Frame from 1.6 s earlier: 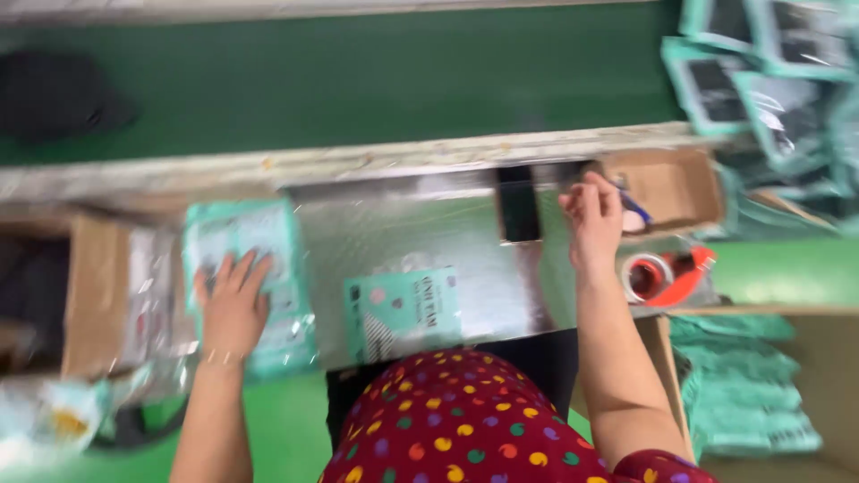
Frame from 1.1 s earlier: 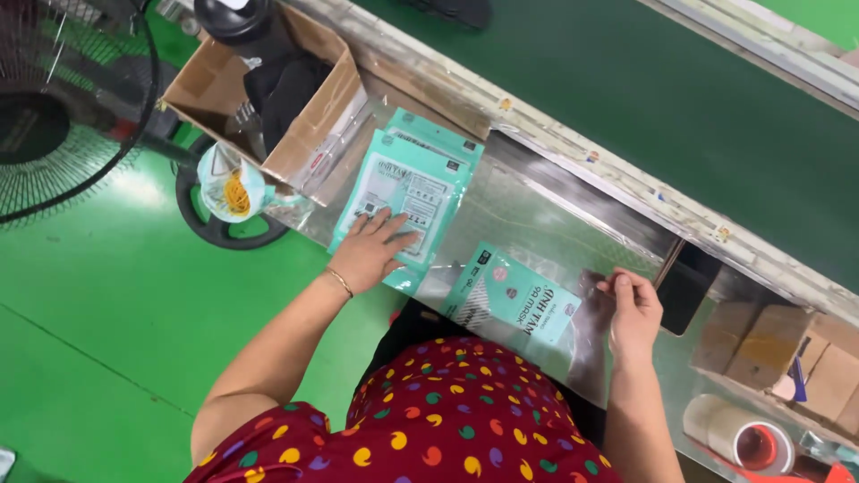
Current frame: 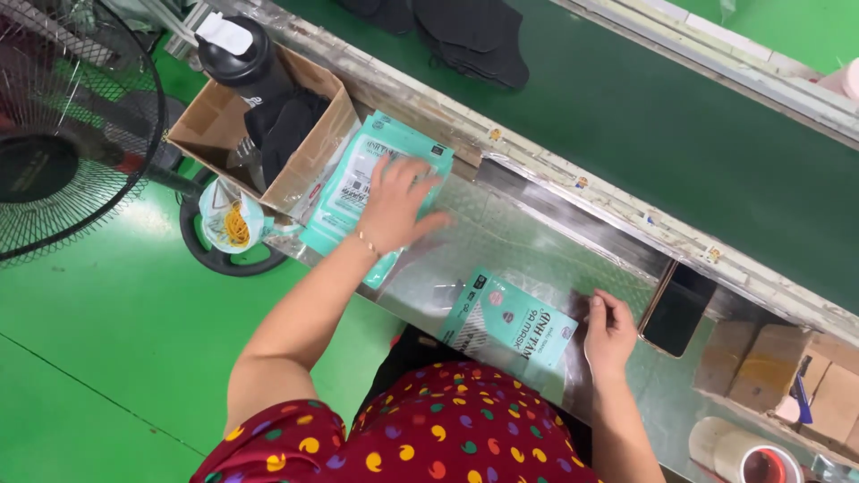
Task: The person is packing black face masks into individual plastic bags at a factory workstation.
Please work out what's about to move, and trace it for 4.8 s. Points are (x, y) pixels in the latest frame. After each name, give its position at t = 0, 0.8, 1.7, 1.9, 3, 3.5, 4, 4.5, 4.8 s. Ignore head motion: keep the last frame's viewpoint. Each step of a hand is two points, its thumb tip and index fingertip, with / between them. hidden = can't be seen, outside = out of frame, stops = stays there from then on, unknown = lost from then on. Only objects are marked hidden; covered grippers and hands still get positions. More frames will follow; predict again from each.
stack of black face masks: (472, 38) (582, 184) (539, 317) (554, 281) (577, 279) (531, 296) (544, 304) (556, 300) (616, 307)
teal plastic mask bag: (380, 188) (390, 185) (390, 185) (392, 180) (514, 261) (506, 290) (526, 306) (535, 302) (580, 308)
left hand: (445, 227)/(440, 182) (525, 220)/(558, 214) (472, 243)/(497, 229) (421, 145)/(421, 131) (527, 245)/(529, 238) (534, 268)/(537, 267) (547, 286)/(541, 278) (545, 285)/(541, 273) (541, 265)/(551, 249)
right hand: (596, 300)/(596, 293) (582, 280)/(637, 263) (561, 288)/(562, 270) (541, 301)/(547, 281) (531, 298)/(537, 280) (509, 323)/(515, 313) (545, 292)/(548, 288) (555, 297)/(569, 303) (604, 309)/(613, 316)

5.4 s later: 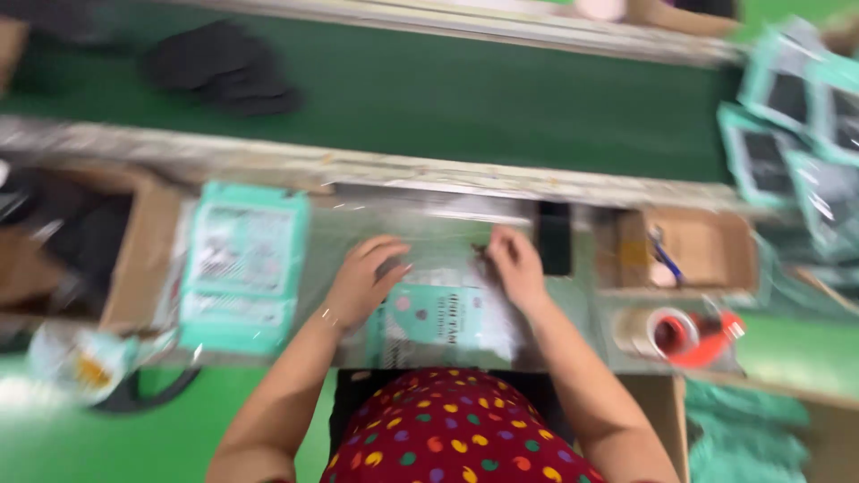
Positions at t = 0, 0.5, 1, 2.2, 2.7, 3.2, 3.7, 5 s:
stack of black face masks: (221, 67) (226, 85) (432, 254) (450, 289) (446, 293) (446, 267) (443, 270) (392, 341)
teal plastic mask bag: (244, 250) (244, 250) (244, 250) (256, 267) (254, 261) (343, 235) (381, 282) (397, 338)
left hand: (404, 270)/(404, 251) (314, 137)/(251, 72) (409, 288)/(445, 274) (275, 221)/(267, 216) (276, 225)/(270, 214) (373, 275)/(384, 267) (400, 263)/(393, 245) (434, 296)/(426, 287)
right hand: (493, 247)/(495, 235) (437, 303)/(435, 289) (454, 266)/(442, 234) (443, 297)/(425, 277) (455, 304)/(455, 285) (430, 291)/(429, 284) (427, 300)/(427, 276) (441, 288)/(440, 281)

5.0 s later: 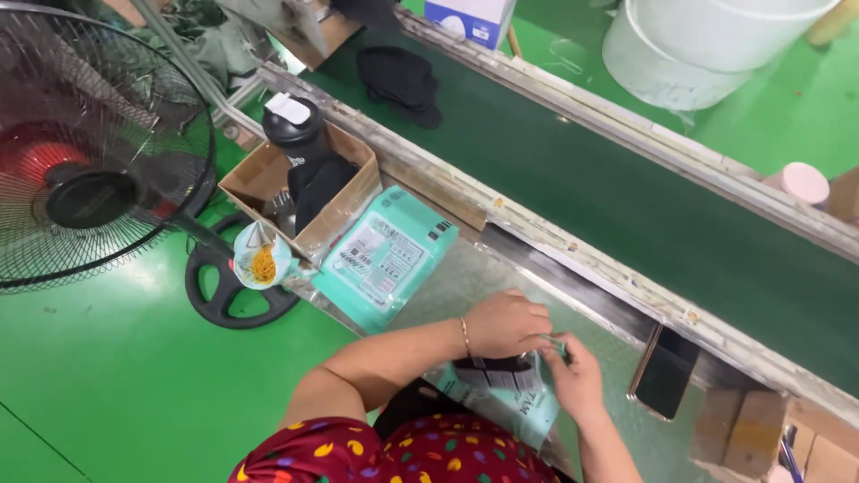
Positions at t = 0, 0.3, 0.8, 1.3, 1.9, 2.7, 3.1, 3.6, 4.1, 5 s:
stack of black face masks: (494, 365) (498, 370) (499, 362) (687, 347) hidden hidden hidden hidden hidden hidden
stack of black face masks: (399, 83) (399, 83) (399, 83) (399, 83) (399, 83) (399, 83) (399, 83) (399, 83) (399, 83) (532, 170)
teal plastic mask bag: (499, 365) (500, 369) (506, 358) (699, 345) outside hidden hidden hidden hidden hidden
left hand: (546, 350)/(539, 339) (545, 351)/(536, 338) (538, 340)/(525, 324) (513, 308)/(518, 279) (500, 322)/(499, 293) (683, 475)/(716, 456) outside/(755, 477) outside outside (506, 189)/(518, 173)
right hand: (543, 352)/(545, 345) (535, 357)/(540, 340) (545, 364)/(554, 360) (735, 411)/(728, 412) (567, 359)/(569, 352) (562, 365)/(565, 362) (546, 375)/(549, 370) (538, 370)/(543, 364) (544, 376)/(549, 372) (553, 368)/(580, 346)

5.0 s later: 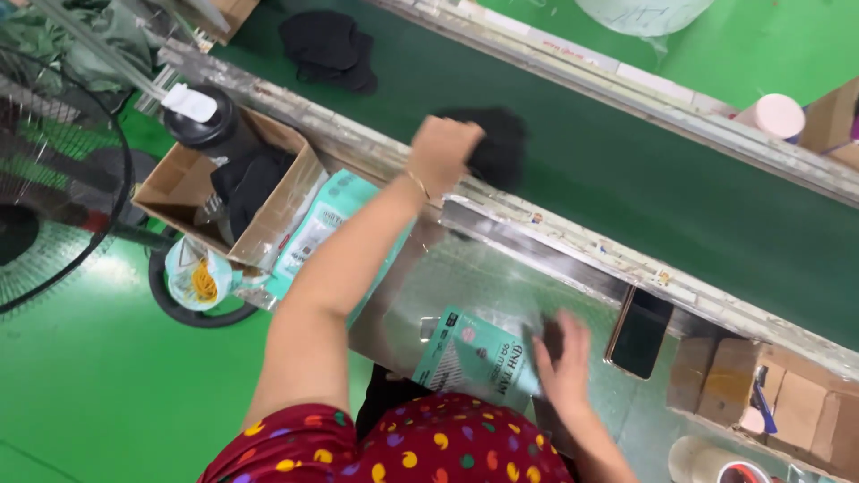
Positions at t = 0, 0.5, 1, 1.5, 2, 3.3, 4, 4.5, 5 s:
stack of black face masks: (486, 145) (515, 309) (507, 331) (533, 309) (527, 325) (503, 321) (497, 344) (504, 338) outside
teal plastic mask bag: (326, 235) (326, 235) (326, 235) (344, 246) (342, 246) (467, 319) (498, 343) (505, 337) outside
left hand: (466, 161)/(476, 142) (493, 342)/(500, 268) (477, 319)/(494, 284) (370, 218)/(360, 201) (367, 229)/(361, 210) (505, 283)/(500, 283) (520, 323)/(514, 312) (514, 324)/(513, 304) (503, 295)/(510, 270)
right hand: (536, 342)/(560, 317) (507, 340)/(551, 288) (490, 347)/(522, 299) (526, 342)/(530, 321) (533, 347)/(527, 328) (503, 348)/(499, 338) (521, 328)/(523, 322) (524, 334)/(536, 334) (835, 363)/(837, 352)

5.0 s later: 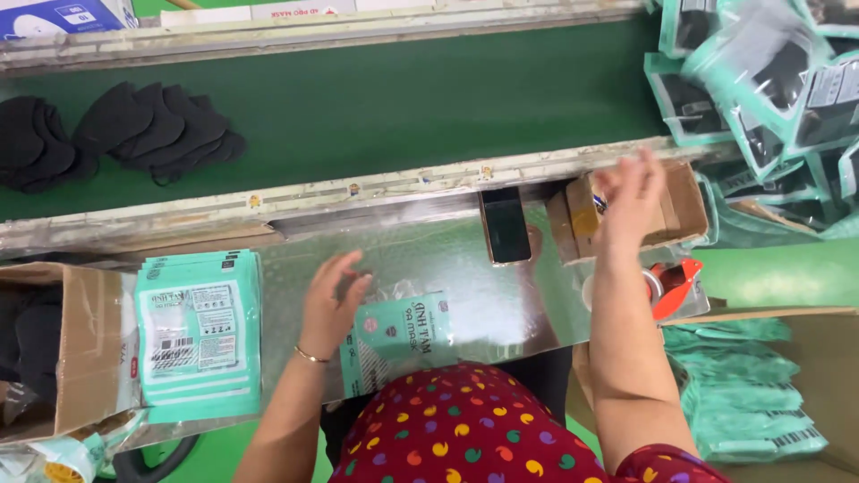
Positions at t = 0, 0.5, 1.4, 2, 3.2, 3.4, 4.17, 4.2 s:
stack of black face masks: (161, 130) (161, 130) (379, 299) (396, 322) (413, 268) (380, 305) (369, 356) (369, 352)
teal plastic mask bag: (199, 329) (199, 329) (199, 329) (199, 329) (317, 302) (331, 328) (377, 348) (377, 345)
left hand: (366, 281)/(357, 255) (268, 214)/(235, 187) (369, 337)/(339, 271) (379, 324)/(381, 289) (365, 320)/(370, 296) (352, 297)/(345, 294) (387, 309)/(379, 304) (389, 310)/(381, 304)
right hand: (633, 167)/(631, 157) (401, 313)/(398, 298) (406, 301)/(397, 264) (405, 312)/(399, 268) (398, 307)/(394, 290) (385, 326)/(368, 303) (401, 308)/(397, 296) (400, 308)/(396, 299)

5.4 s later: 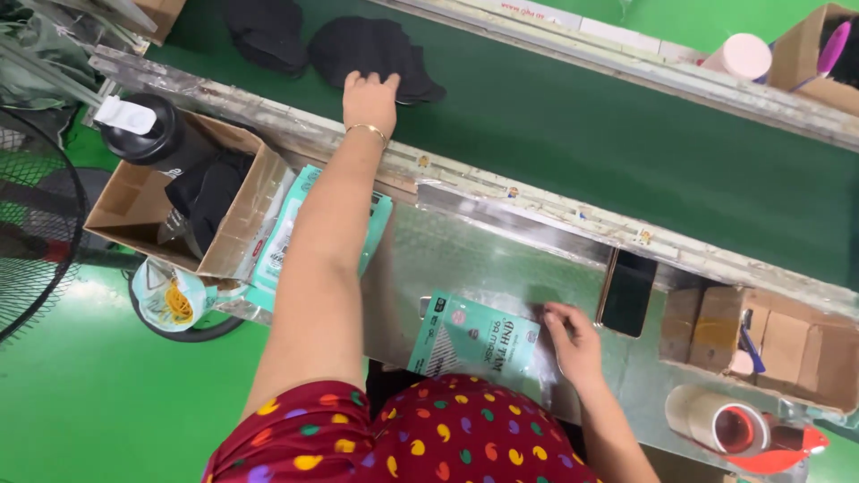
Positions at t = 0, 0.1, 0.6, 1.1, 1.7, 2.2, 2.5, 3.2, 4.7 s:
stack of black face masks: (373, 56) (420, 98) (509, 299) (510, 315) (509, 302) (518, 293) (506, 286) (475, 340) outside
teal plastic mask bag: (302, 239) (302, 239) (302, 239) (302, 239) (374, 237) (446, 286) (448, 306) (478, 334) outside
left hand: (385, 94)/(389, 77) (420, 130)/(436, 116) (482, 332)/(490, 257) (416, 265)/(428, 254) (414, 261)/(415, 254) (480, 291)/(488, 267) (462, 262)/(459, 259) (501, 310)/(496, 303) (478, 286)/(482, 259)
right hand: (552, 318)/(553, 305) (537, 308)/(558, 279) (496, 328)/(534, 272) (505, 304)/(503, 286) (507, 318)/(504, 298) (493, 312)/(495, 288) (499, 311)/(494, 295) (503, 316)/(503, 309) outside

